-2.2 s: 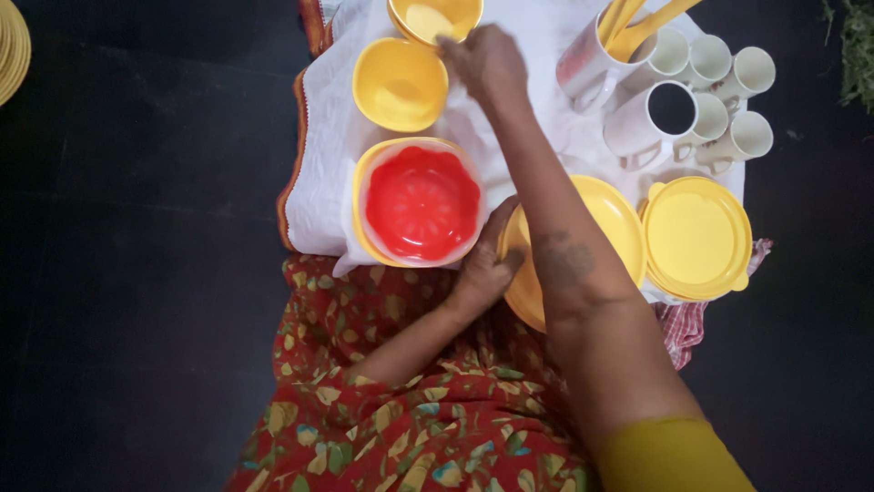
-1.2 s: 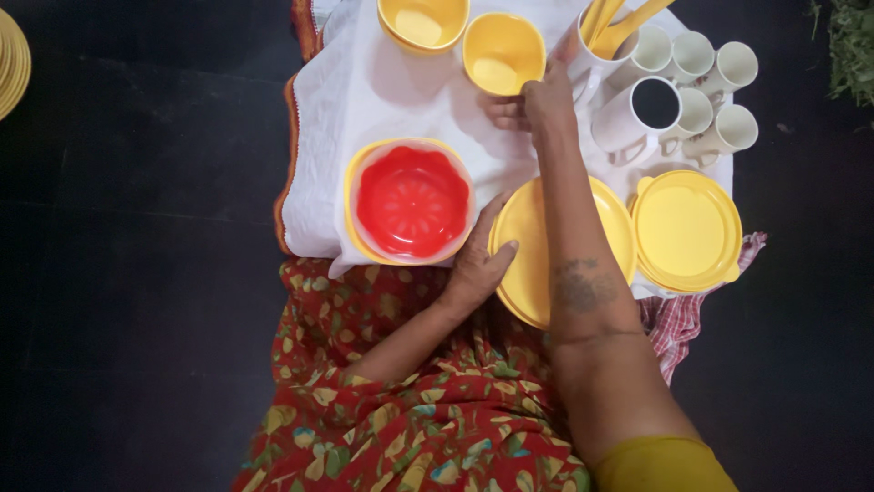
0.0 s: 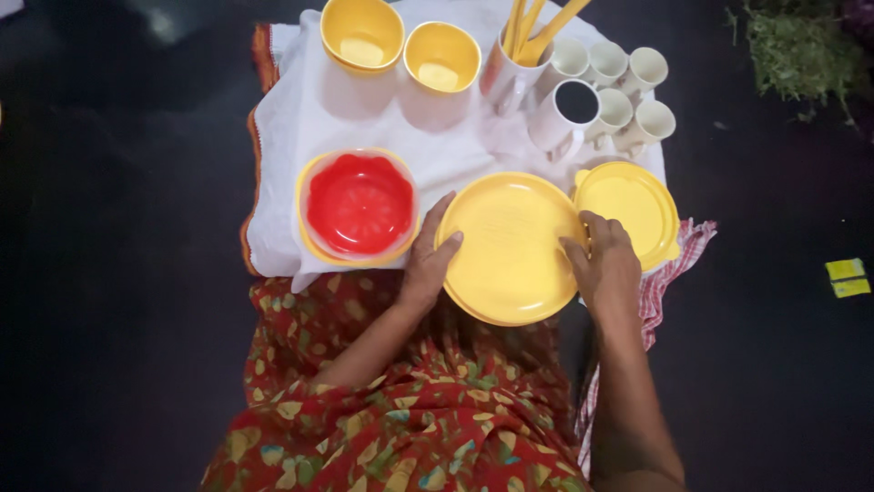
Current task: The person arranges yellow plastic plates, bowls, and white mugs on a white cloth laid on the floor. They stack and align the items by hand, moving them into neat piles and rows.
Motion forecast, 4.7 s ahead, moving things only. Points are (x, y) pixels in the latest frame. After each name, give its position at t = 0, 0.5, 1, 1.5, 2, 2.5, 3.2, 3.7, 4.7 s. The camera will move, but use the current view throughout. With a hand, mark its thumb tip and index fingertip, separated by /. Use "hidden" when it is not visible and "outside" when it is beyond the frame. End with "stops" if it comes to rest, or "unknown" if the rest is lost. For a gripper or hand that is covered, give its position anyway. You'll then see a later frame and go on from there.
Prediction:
yellow plastic plate: (511, 247) (528, 258) (553, 220) (525, 222) (490, 214) (489, 203) stops
yellow plastic plate: hidden (511, 267) (491, 326) (428, 327) (414, 111) (403, 95) (434, 123) (478, 150) (494, 188)
left hand: (458, 237)/(452, 197) (458, 252)/(450, 214) (442, 305)/(448, 256) (374, 297)/(384, 235) (335, 116)/(330, 82) (308, 91)/(314, 62) (342, 98)/(358, 80) (390, 109)/(412, 95) (343, 113)/(335, 86)
right hand: (566, 244)/(586, 218) (597, 241)/(601, 236) (617, 244)/(639, 210) (579, 244)/(591, 206) (534, 245)/(551, 211) (544, 230)/(550, 204) (563, 191)/(566, 179) (558, 154)/(565, 149) (561, 196)/(570, 177)

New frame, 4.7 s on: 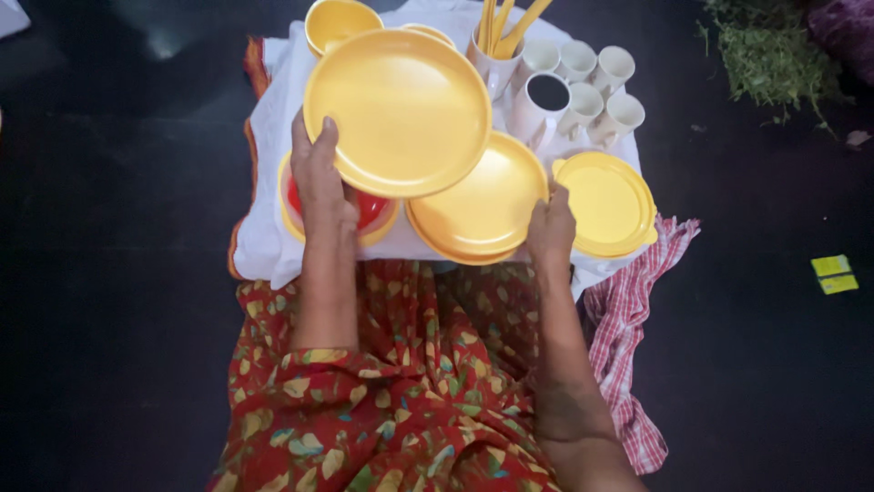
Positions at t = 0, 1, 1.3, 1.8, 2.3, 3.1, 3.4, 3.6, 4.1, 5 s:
yellow plastic plate: (397, 112) (424, 139) (451, 163) (457, 176) (466, 181) (529, 180) (478, 204) (473, 206) hidden hidden
yellow plastic plate: hidden hidden hidden hidden hidden (371, 122) (413, 137) (444, 161) (492, 195) (479, 205)
left hand: (329, 121)/(321, 96) (349, 119)/(358, 98) (369, 129)/(388, 110) (373, 129)/(395, 116) (390, 132)/(412, 129) (296, 117)/(300, 95) (333, 122)/(337, 96) (371, 129)/(376, 103) (433, 187)/(424, 146) (497, 216)/(483, 172)
right hand: (545, 201)/(553, 182) (536, 167)/(534, 157) (524, 176)/(531, 175) (533, 180)/(540, 175) (540, 182)/(543, 179) (601, 187)/(610, 162) (535, 202)/(546, 179) (542, 193)/(544, 179) (551, 201)/(558, 181) (634, 220)/(656, 211)

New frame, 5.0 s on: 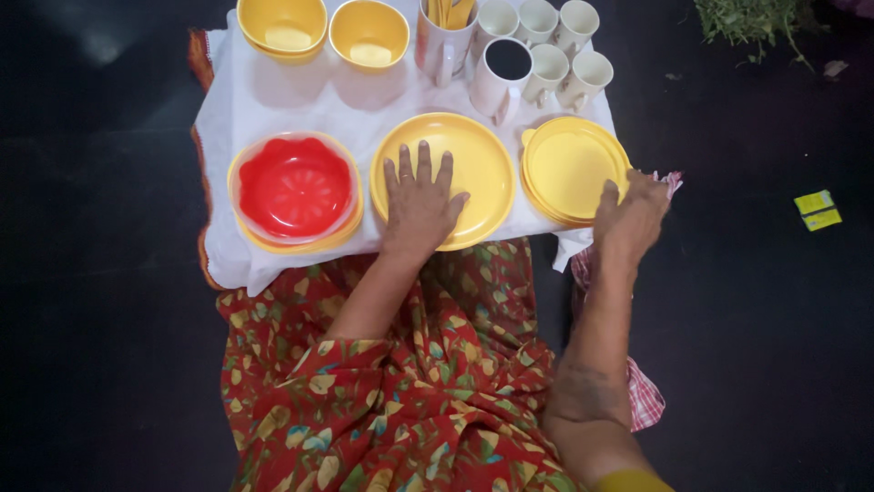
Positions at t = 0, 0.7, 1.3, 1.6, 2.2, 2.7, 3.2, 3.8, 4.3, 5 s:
yellow plastic plate: (442, 180) (442, 180) (442, 180) (442, 180) (442, 180) (442, 180) (442, 180) (518, 204) (558, 185) (548, 184)
yellow tabbed lid: (576, 167) (587, 174) (616, 178) (537, 175) (454, 191) (454, 191) (454, 191) (519, 199) (560, 182) (560, 176)
yellow tabbed lid: hidden (577, 183) (577, 183) (577, 183) (577, 183) (600, 185) (464, 188) (525, 196) (565, 178) (567, 168)
left hand: (465, 196)/(445, 151) (454, 196)/(445, 157) (440, 184)/(435, 158) (429, 164)/(414, 136) (429, 186)/(412, 149) (421, 180)/(388, 143) (407, 155)/(364, 142) (482, 180)/(447, 156) (521, 192)/(497, 156) (486, 191)/(476, 149)
right hand: (608, 183)/(629, 171) (630, 206)/(644, 193) (668, 204)/(684, 181) (595, 201)/(606, 169) (608, 207)/(635, 197) (651, 215)/(655, 208) (526, 195)/(526, 181) (587, 200)/(595, 184) (624, 185)/(634, 170) (630, 162)/(638, 149)

